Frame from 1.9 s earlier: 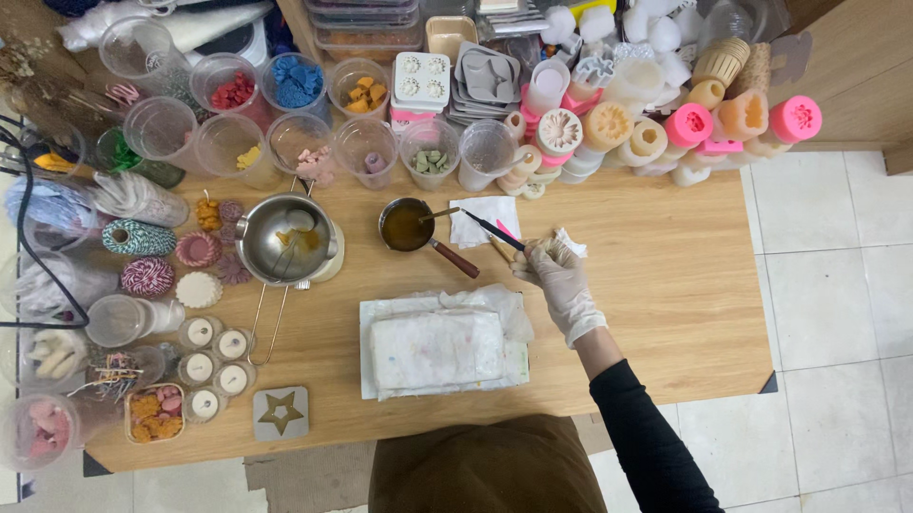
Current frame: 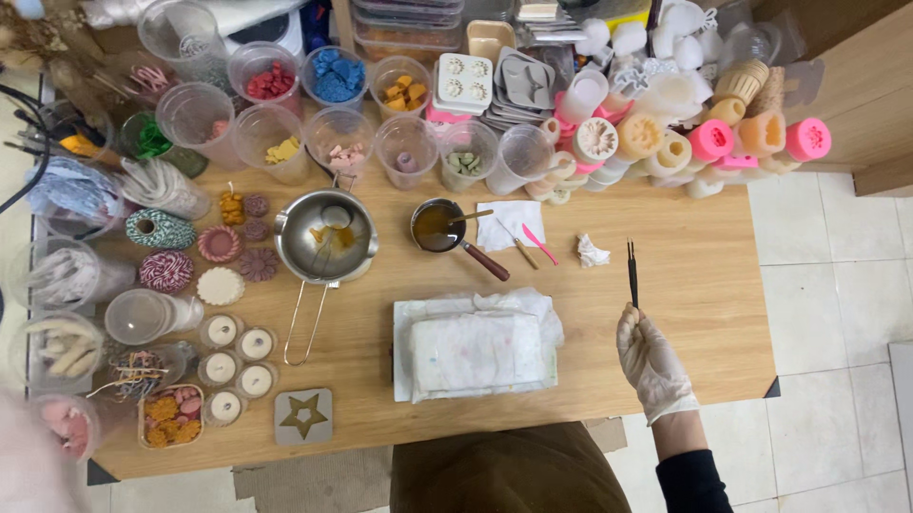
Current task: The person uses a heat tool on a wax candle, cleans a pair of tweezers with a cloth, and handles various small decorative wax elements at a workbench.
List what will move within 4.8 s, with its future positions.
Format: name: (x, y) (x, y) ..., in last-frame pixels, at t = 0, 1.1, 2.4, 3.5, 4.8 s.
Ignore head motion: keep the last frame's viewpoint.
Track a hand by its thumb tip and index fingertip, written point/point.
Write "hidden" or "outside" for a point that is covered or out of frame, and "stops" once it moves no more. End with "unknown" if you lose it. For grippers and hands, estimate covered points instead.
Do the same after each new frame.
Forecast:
black tweezers: (632, 278) (610, 276) (612, 386) (564, 428) (529, 236)
crumpled white tissue: (592, 252) (606, 276) (591, 372) (517, 330) (479, 361)
left hand: (125, 385)/(89, 361) (583, 274)/(594, 262) (559, 376)/(581, 356) (515, 327)/(517, 311) (476, 365)/(479, 349)
right hand: (645, 317)/(633, 308) (637, 308)/(620, 301) (636, 439)/(632, 465) (596, 474)/(588, 489) (564, 251)/(559, 253)

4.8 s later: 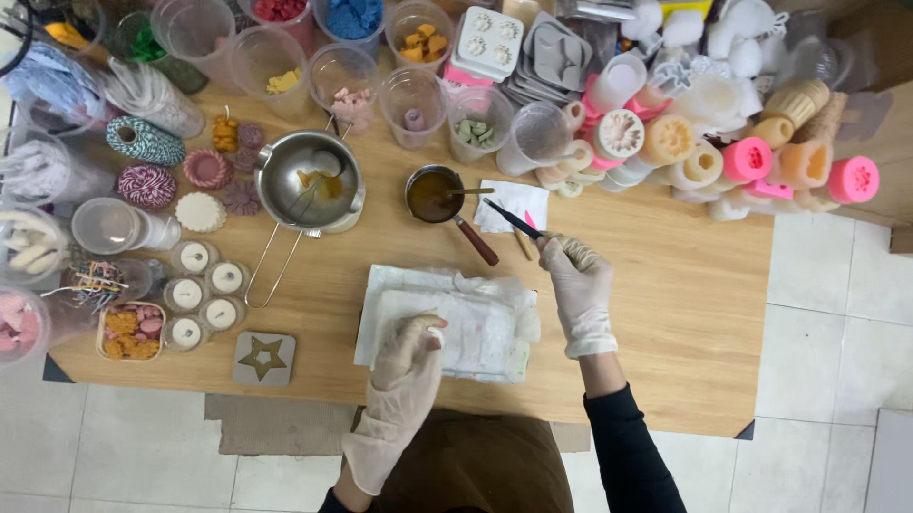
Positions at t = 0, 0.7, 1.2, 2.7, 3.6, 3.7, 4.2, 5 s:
black tweezers: (515, 221) (505, 201) (458, 178) (449, 174) (461, 202) (461, 201) (461, 201) (449, 194)
crumpled white tissue: (434, 338) (430, 304) (434, 299) hidden hidden hidden hidden hidden
small round grey wax piece: hidden hidden hidden (413, 182) (433, 208) (432, 202) (434, 210) (422, 209)
left hand: (431, 341)/(437, 326) (441, 327)/(436, 300) (445, 326)/(440, 296) (460, 321)/(455, 292) (472, 328)/(466, 301) (471, 328)/(466, 303) (465, 328)/(462, 299) (463, 328)/(459, 307)
right hand: (547, 243)/(542, 244) (511, 199)/(515, 193) (460, 182)/(459, 175) (450, 175)/(452, 170) (456, 194)/(460, 185) (457, 195)/(462, 185) (461, 200)/(465, 190) (451, 200)/(455, 187)

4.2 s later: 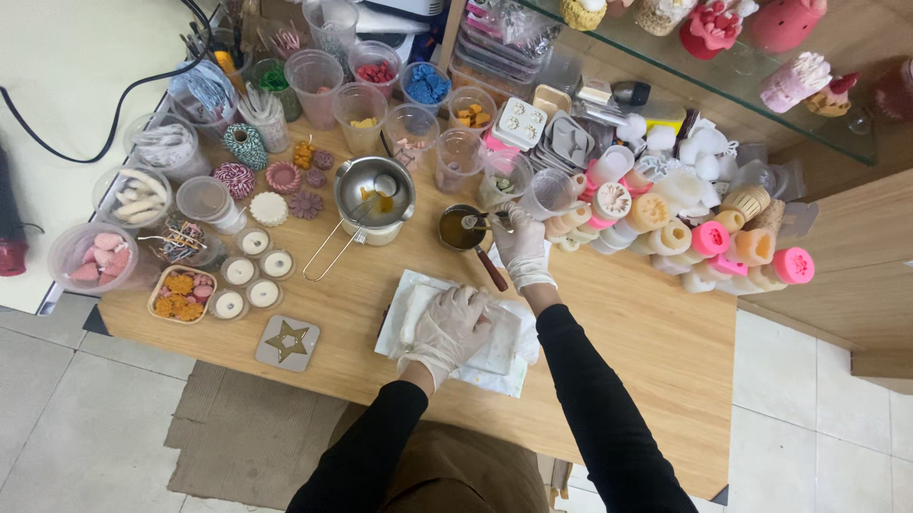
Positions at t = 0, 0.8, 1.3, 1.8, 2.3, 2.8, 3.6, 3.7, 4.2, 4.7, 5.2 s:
black tweezers: (492, 218) (487, 206) (484, 208) (497, 209) (507, 221) (505, 227) (479, 231) (472, 236) (487, 228) stops
right hand: (492, 217)/(497, 210) (487, 211)/(493, 201) (488, 210)/(493, 200) (502, 201)/(509, 202) (515, 218)/(526, 215) (514, 221)/(521, 220) (475, 240)/(473, 234) (474, 241)/(471, 235) (481, 226)/(482, 222) stops

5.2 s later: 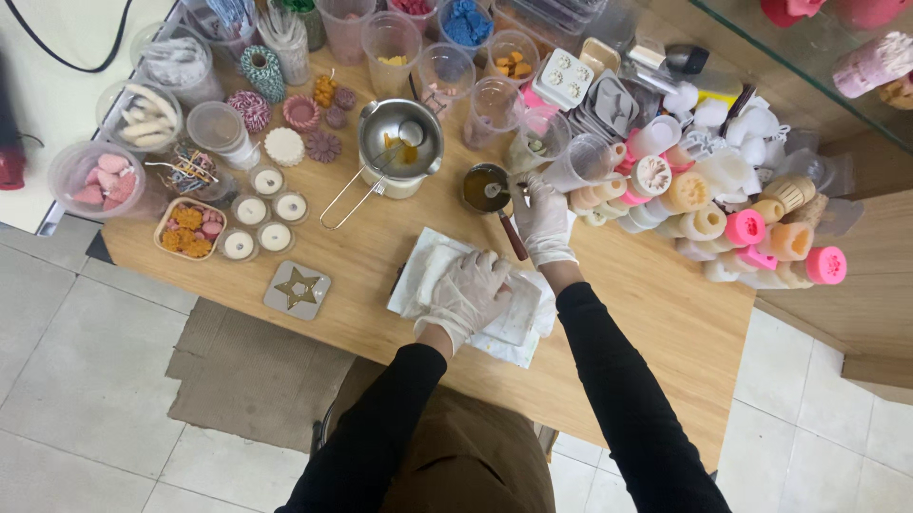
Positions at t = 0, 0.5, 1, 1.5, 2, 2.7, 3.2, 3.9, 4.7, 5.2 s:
black tweezers: (515, 187) (522, 184) (526, 181) (524, 177) (529, 178) (527, 189) (546, 191) (532, 186) (515, 183) (518, 182)
small round grey wax piece: (492, 190) (495, 184) (500, 180) (497, 177) (502, 177) (503, 185) (509, 194) (510, 197) (497, 201) (500, 195)
right hand: (513, 183)/(514, 179) (519, 182)/(521, 176) (521, 181)/(526, 173) (521, 175)/(529, 170) (527, 174)/(534, 168) (529, 173)/(536, 169) (556, 184)/(562, 184) (531, 183)/(535, 179) (513, 185)/(520, 178) (514, 183)/(522, 176)

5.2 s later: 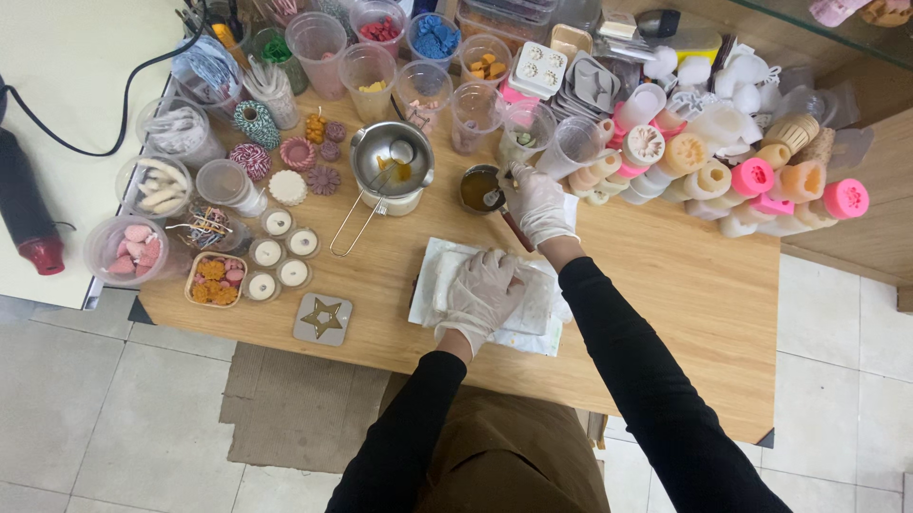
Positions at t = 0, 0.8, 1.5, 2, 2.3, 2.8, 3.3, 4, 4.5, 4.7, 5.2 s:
black tweezers: (506, 182) (510, 181) (511, 180) (516, 176) (510, 179) (516, 185) (603, 192) (595, 193) (596, 178) (542, 181) (515, 183)
right hand: (503, 184)/(509, 176) (506, 181)/(514, 176) (507, 183)/(512, 176) (512, 177)/(516, 172) (504, 177)/(511, 170) (510, 175)/(515, 168) (605, 186)/(611, 183) (594, 188)/(600, 185) (597, 179)/(601, 174) (550, 181)/(553, 174) (512, 188)/(513, 180)

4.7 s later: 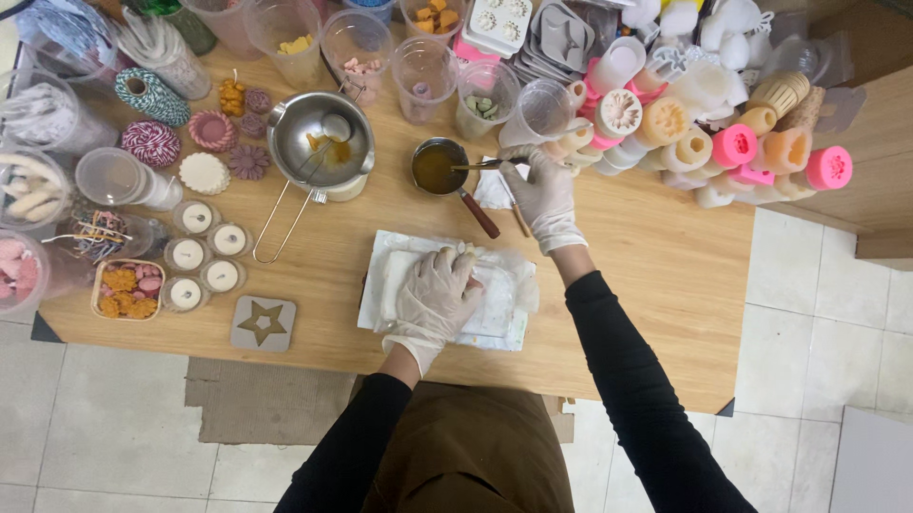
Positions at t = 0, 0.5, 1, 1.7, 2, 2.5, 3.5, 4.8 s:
black tweezers: (498, 162) (468, 162) (467, 163) (469, 145) (464, 142) (482, 146) (460, 161) (460, 136)
right hand: (506, 163)/(511, 154) (465, 168)/(466, 157) (462, 166)/(463, 159) (470, 145)/(475, 137) (471, 142)/(475, 133) (499, 141)/(503, 138) (458, 166)/(460, 160) (457, 142)/(462, 133)

